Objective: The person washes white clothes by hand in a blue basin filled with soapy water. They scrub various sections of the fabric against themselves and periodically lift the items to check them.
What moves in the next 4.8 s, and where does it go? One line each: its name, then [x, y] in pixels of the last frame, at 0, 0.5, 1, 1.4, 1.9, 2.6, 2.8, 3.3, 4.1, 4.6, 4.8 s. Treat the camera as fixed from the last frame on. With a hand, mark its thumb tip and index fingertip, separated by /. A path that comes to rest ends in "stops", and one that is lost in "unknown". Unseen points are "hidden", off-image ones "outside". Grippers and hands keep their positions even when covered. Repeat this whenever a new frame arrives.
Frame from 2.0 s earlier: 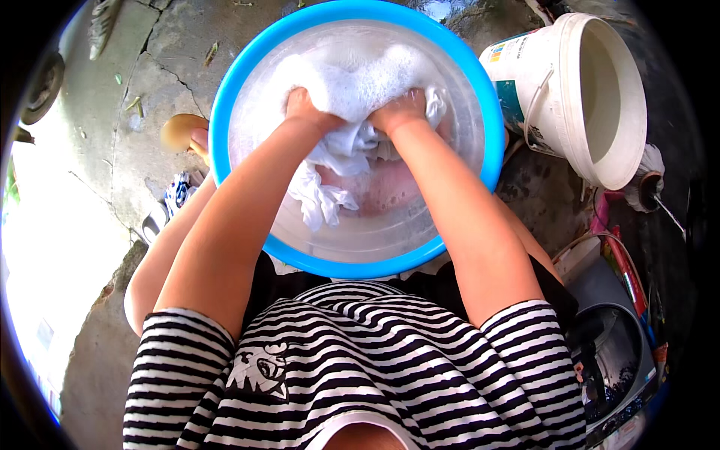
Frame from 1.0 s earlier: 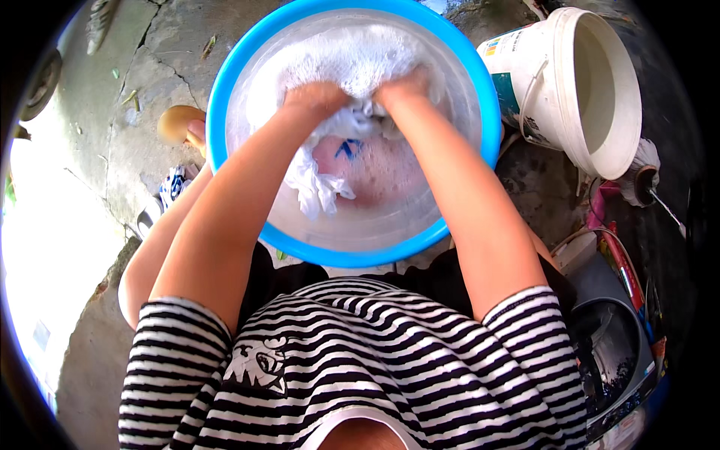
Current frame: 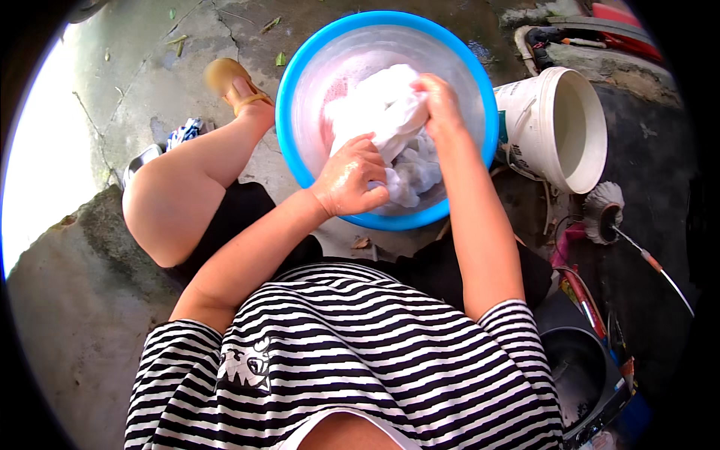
white garment: [382, 126] [395, 125] [383, 128] [380, 133] [383, 133] [396, 126] [395, 125] [383, 127] [381, 120] [393, 106] [387, 116]
left hand: [381, 191]/[376, 185] [383, 107]/[375, 76] [381, 129]/[366, 76] [385, 126]/[368, 74] [389, 123]/[371, 72] [386, 123]/[372, 72] [386, 122]/[372, 72] [378, 91]/[368, 90] [377, 98]/[369, 92] [384, 138]/[387, 116] [374, 133]/[381, 112]
right hand: [414, 84]/[411, 85] [429, 116]/[444, 98] [390, 124]/[406, 100] [390, 113]/[389, 104] [390, 110]/[392, 106] [502, 19]/[524, 8] [429, 69]/[437, 49] [391, 90]/[399, 87] [389, 106]/[397, 108] [392, 136]/[403, 110] [396, 125]/[394, 104]

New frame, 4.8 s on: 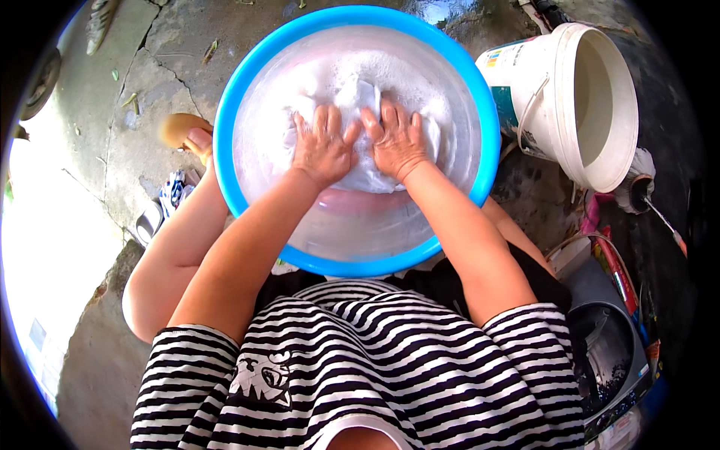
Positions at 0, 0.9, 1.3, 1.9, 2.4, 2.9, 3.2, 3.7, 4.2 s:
white garment: [360, 129] [361, 131] [354, 111] [358, 132] [362, 106] [366, 112] [362, 112] [340, 164] [339, 188]
left hand: [350, 151]/[352, 125] [352, 136]/[351, 98] [340, 66]/[337, 62] [346, 121]/[346, 100] [364, 131]/[358, 91] [355, 88]/[341, 79] [316, 58]/[319, 63] [222, 134]/[303, 102] [222, 192]/[281, 147]
right hand: [375, 134]/[366, 111] [370, 125]/[365, 106] [368, 63]/[378, 64] [367, 114]/[368, 98] [381, 121]/[399, 88] [378, 93]/[389, 87] [406, 81]/[413, 86] [409, 170]/[412, 148] [445, 169]/[445, 145]

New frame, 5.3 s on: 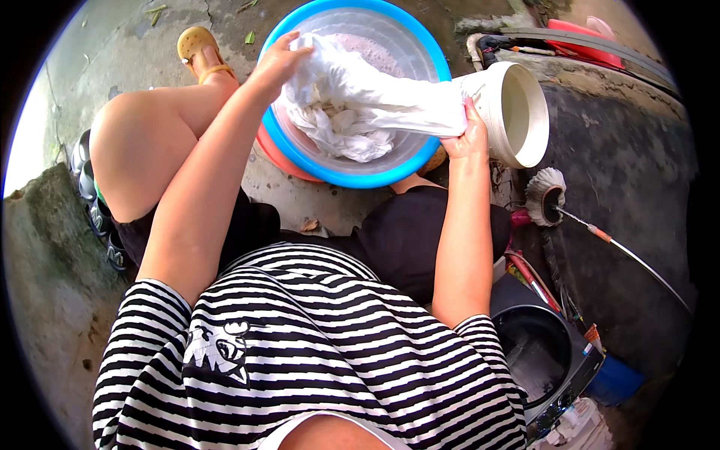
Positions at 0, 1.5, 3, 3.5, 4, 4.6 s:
white garment: [354, 103] [354, 91] [434, 106] [519, 124] [360, 96] [372, 86]
left hand: [311, 46]/[303, 38] [309, 13]/[323, 13] [378, 120]/[383, 117] [434, 40]/[435, 32] [320, 42]/[355, 45] [327, 27]/[371, 30]
right hand: [468, 96]/[450, 86] [425, 105]/[425, 109] [545, 76]/[538, 63] [684, 191]/[674, 169] [349, 183]/[354, 167] [429, 70]/[411, 71]

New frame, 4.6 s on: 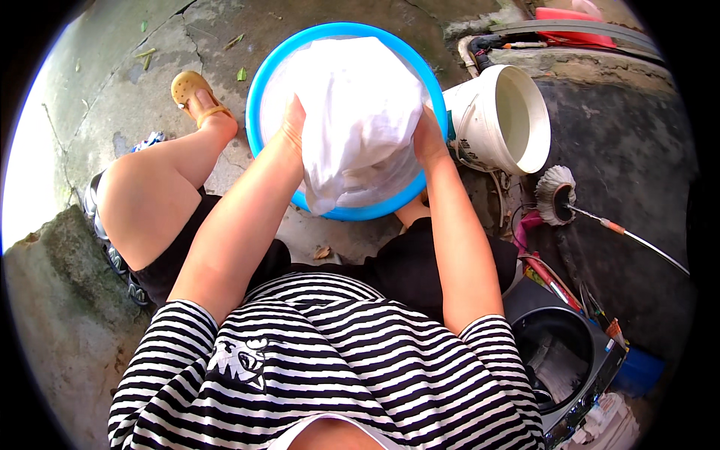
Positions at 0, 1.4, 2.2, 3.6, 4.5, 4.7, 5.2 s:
white garment: [358, 118] [362, 141] [369, 139] [357, 141] [359, 151] [354, 161] [350, 157]
left hand: [303, 67]/[346, 63] [298, 71]/[315, 80] [319, 150]/[318, 148] [334, 130]/[341, 115] [349, 122]/[349, 118] [343, 118]/[341, 120] [331, 103]/[329, 110]
right hand: [415, 91]/[397, 93] [479, 148]/[481, 145] [453, 146]/[450, 139] [391, 154]/[395, 153] [422, 154]/[425, 151] [422, 152]/[426, 149] [405, 138]/[405, 139]

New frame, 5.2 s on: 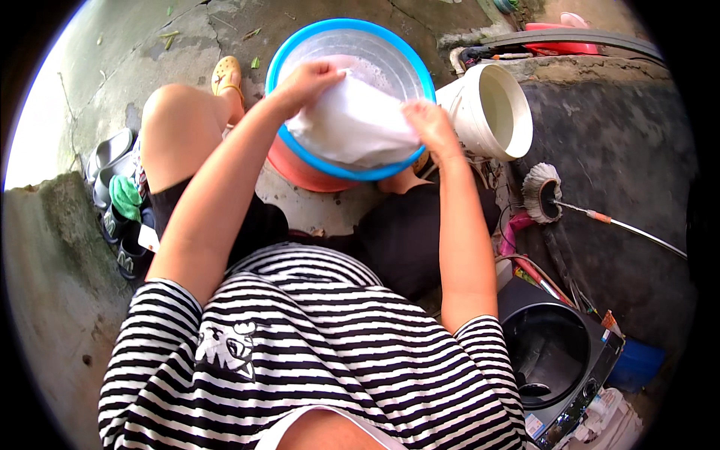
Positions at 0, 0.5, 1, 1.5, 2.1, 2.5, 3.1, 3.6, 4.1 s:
white garment: [354, 121] [359, 119] [352, 133] [363, 111] [342, 118] [345, 123] [337, 113] [358, 115] [363, 110]
left hand: [343, 75]/[339, 82] [355, 58]/[353, 63] [352, 82]/[347, 77] [361, 62]/[360, 77] [377, 91]/[389, 96] [380, 96]/[388, 99] [376, 92]/[383, 96] [382, 70]/[391, 83] [348, 59]/[366, 72]
right hand: [402, 107]/[401, 110] [394, 71]/[388, 78] [374, 88]/[377, 94] [401, 60]/[394, 65] [372, 76]/[374, 93] [381, 77]/[386, 89] [366, 79]/[368, 90] [414, 71]/[406, 86] [416, 65]/[403, 78]

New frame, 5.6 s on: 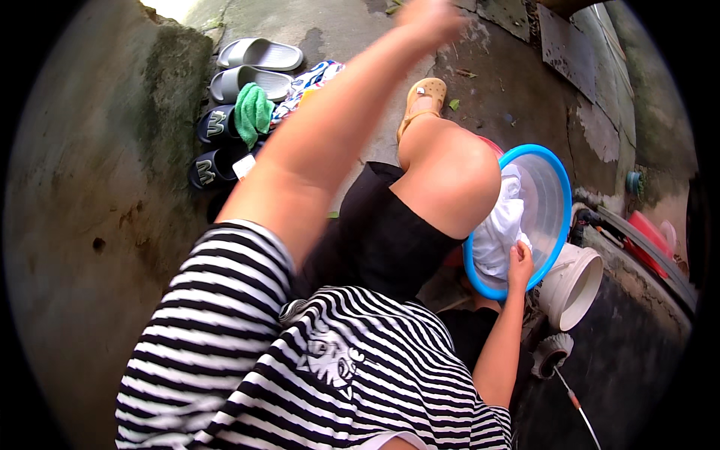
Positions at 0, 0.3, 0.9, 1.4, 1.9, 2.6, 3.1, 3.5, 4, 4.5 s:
white garment: [501, 223] [505, 239] [500, 233] stops
small translucent plastic piece: hidden hidden hidden hidden [514, 252] [509, 233] [506, 222] [509, 223] [509, 221] [499, 252]
left hand: [419, 25]/[406, 27] [340, 89]/[340, 86] [335, 93]/[333, 93] [427, 47]/[422, 42] [508, 259]/[508, 257] [501, 213]/[501, 206] [499, 218]/[500, 213] [505, 215]/[503, 212] [506, 209]/[506, 212] [494, 243]/[494, 244]
right hand: [513, 247]/[518, 241] [521, 255]/[518, 253] [518, 258]/[514, 257] [535, 249]/[531, 245] [520, 254]/[511, 247] [523, 256]/[518, 251] [512, 227]/[511, 236] [515, 227]/[512, 234] [516, 227]/[512, 236] [511, 258]/[498, 262]

